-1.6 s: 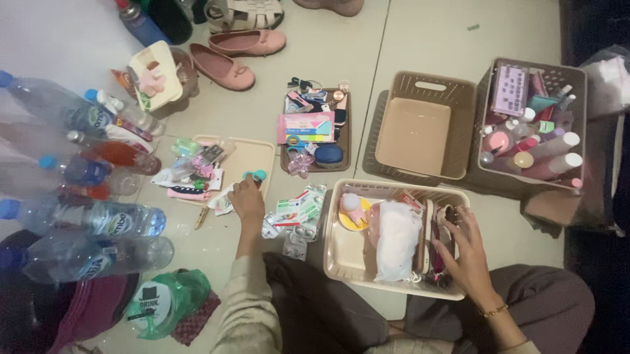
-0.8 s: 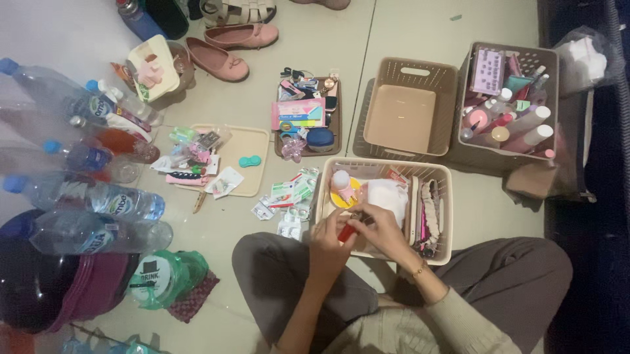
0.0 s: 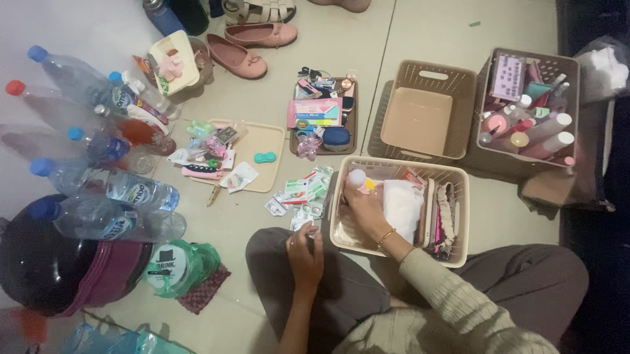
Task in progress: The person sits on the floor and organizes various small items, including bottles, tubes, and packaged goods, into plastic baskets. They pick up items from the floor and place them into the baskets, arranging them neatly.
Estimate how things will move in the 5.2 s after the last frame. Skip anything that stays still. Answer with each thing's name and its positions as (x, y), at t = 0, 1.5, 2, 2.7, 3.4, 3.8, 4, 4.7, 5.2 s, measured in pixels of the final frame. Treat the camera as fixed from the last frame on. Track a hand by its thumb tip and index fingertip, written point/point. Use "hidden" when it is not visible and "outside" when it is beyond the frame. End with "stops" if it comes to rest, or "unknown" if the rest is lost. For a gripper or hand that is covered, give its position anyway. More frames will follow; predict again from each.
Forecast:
teal contact lens case: (265, 157) (268, 167) (274, 172) stops
green packet: (200, 128) (200, 128) (200, 128) (204, 132) (292, 159) (373, 220) (398, 224) (389, 220) (395, 234)
small clear plastic packet: (179, 156) (179, 156) (179, 156) (179, 156) (179, 156) (179, 156) (182, 161) (239, 157) (389, 225)
left hand: (318, 235)/(310, 224) (277, 180)/(264, 166) (279, 180)/(271, 168) (211, 142)/(183, 137) (282, 166)/(285, 157) (237, 152)/(236, 143) (210, 166)/(195, 149) (242, 172)/(246, 170) (379, 233)/(368, 216)
right hand: (344, 207)/(347, 193) (384, 253)/(382, 238) (385, 246)/(382, 232) (400, 249)/(400, 240) (370, 229)/(368, 207) (387, 236)/(384, 235) (409, 241)/(405, 241) (393, 240)/(394, 227) (397, 247)/(395, 230)

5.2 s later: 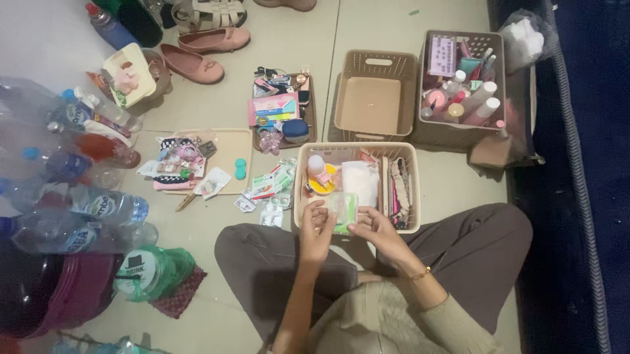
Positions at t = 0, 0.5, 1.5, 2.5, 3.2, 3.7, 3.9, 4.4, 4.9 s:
green packet: (345, 213) (332, 195) (318, 207) stops
small clear plastic packet: (336, 205) (331, 195) (318, 207) (316, 205) hidden hidden hidden hidden hidden
pink toy keychain: (187, 152) (187, 152) (187, 152) (187, 152) (187, 152) (190, 153) (187, 152) (157, 131) (334, 151)
pack of dark hairpins: (207, 149) (207, 149) (207, 149) (207, 149) (207, 149) (207, 149) (207, 149) (175, 135) (330, 176)
left hand: (335, 217)/(325, 202) (301, 215)/(285, 206) (302, 226)/(290, 216) (291, 220)/(283, 210) (199, 163)/(192, 160) (202, 167)/(196, 163) (199, 169)/(195, 165) (163, 134)/(144, 129) (298, 149)/(285, 126)
right hand: (352, 227)/(350, 213) (332, 201)/(336, 191) (318, 207)/(324, 211) (317, 215)/(323, 211) (354, 214)/(357, 210) (374, 223)/(371, 221) (376, 225)/(371, 221) (375, 213)/(371, 211) (382, 186)/(339, 188)

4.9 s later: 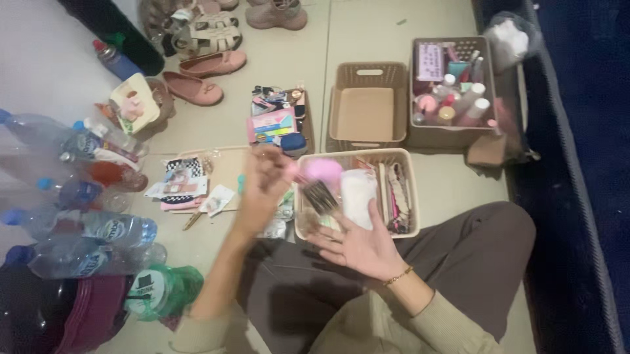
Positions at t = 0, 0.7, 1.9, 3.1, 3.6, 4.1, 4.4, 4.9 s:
teal contact lens case: (241, 183) (241, 183) (241, 183) (241, 195) (267, 194) (329, 220) (333, 231) (329, 220)
pink toy keychain: (320, 174) (372, 215) (385, 222) stops
pack of dark hairpins: (320, 198) hidden (372, 232) stops
left hand: (287, 174)/(274, 153) (361, 215)/(356, 196) (359, 222)/(357, 199) (243, 197)/(235, 194) (265, 193)/(270, 185) (331, 225)/(330, 212) (332, 230)/(331, 227) (326, 216)/(323, 216)
right hand: (370, 203)/(329, 208) (376, 227)/(371, 205) (404, 219)/(400, 212) (396, 220)/(395, 207) (337, 232)/(331, 225) (362, 245)/(368, 244) (343, 243)/(338, 238) (339, 236)/(333, 213)

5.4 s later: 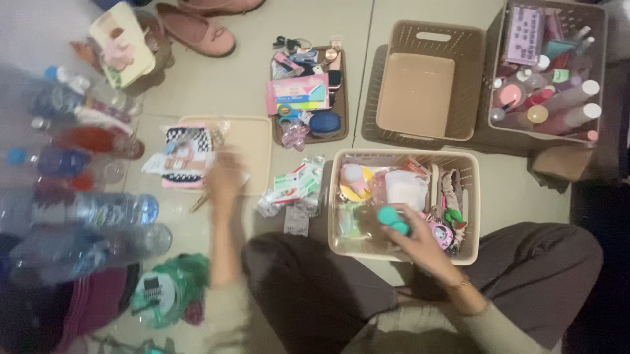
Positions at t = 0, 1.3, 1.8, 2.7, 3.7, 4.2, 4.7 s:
teal contact lens case: (393, 220) (454, 179) (459, 180) stops
blue contact lens case: hidden (331, 162) (465, 187) (461, 195) stops
clear bag of gold trinkets: (219, 133) (219, 133) (219, 133) (219, 133) (247, 153) (411, 246) (434, 223)
left hand: (237, 163)/(234, 162) (324, 174)/(319, 161) (444, 197)/(454, 185) (244, 161)/(229, 148) (243, 144)/(237, 151) (392, 249)/(384, 225) (349, 242)/(338, 223)
right hand: (388, 232)/(385, 214) (464, 196)/(467, 164) (487, 237)/(500, 216) (594, 299)/outside (448, 251)/(458, 230) (412, 243)/(413, 218) (434, 211)/(430, 196)

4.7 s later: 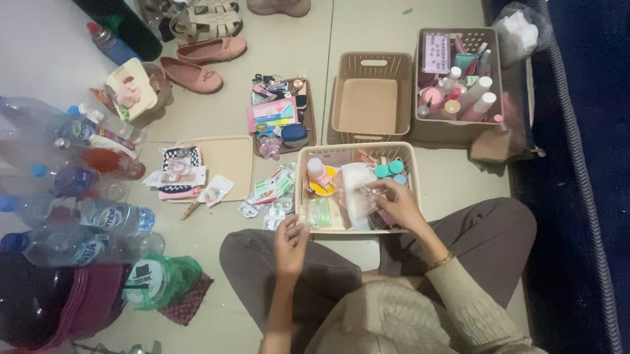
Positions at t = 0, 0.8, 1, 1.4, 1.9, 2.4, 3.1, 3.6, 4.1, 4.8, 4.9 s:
clear bag of gold trinkets: (365, 200) (337, 205) (334, 210) (336, 213) hidden hidden hidden hidden hidden (332, 212) (332, 212)
small white zip bag: (215, 191) (213, 191) (215, 193) (219, 192) (313, 188) (325, 200) hidden hidden hidden hidden hidden
thin translucent stick: hidden hidden hidden hidden hidden hidden (288, 193) (333, 206) hidden hidden hidden
left hand: (306, 230)/(297, 217) (221, 206)/(214, 203) (208, 205)/(209, 204) (212, 200)/(216, 203) (307, 198)/(312, 199) (287, 199)/(289, 195) (284, 196)/(283, 199) (332, 211)/(325, 202) (340, 224)/(328, 198) (211, 175)/(211, 169) (192, 171)/(181, 171)
right hand: (374, 198)/(370, 187) (348, 215)/(340, 208) (349, 216)/(346, 213) (352, 225)/(352, 219) (322, 215)/(323, 169) (337, 228)/(324, 190) (347, 216)/(335, 183) (344, 228)/(334, 183) (360, 220)/(340, 189) (345, 219)/(339, 190) (349, 218)/(344, 192)

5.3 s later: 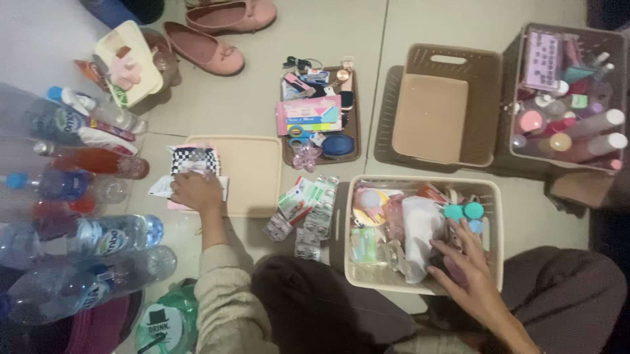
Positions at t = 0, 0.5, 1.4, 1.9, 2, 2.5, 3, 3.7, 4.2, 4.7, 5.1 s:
clear bag with pink bracelets: (195, 169) (361, 240) (454, 239) (475, 223) (469, 226) (467, 223) (467, 223) (467, 223) (467, 223) hidden hidden
long white packet: (190, 187) (190, 187) (190, 187) (190, 187) (190, 187) (190, 187) (186, 179) (434, 227) (438, 228) (426, 221) (432, 240)
left hand: (209, 172)/(191, 174) (352, 238)/(348, 224) (418, 242)/(418, 222) (285, 221)/(290, 210) (253, 223)/(259, 216) (208, 193)/(209, 196) (192, 178)/(199, 172) (424, 259)/(421, 235) (427, 264)/(421, 229) (330, 224)/(329, 215) (204, 170)/(185, 163)
right hand: (431, 271)/(431, 243) (420, 289)/(418, 246) (465, 232)/(466, 223) (486, 219)/(489, 210) (487, 223)/(494, 213) (485, 235)/(492, 227) (490, 238)/(498, 226) (461, 252)/(463, 218) (446, 252)/(439, 233) (425, 264)/(414, 216) (446, 259)/(452, 220)

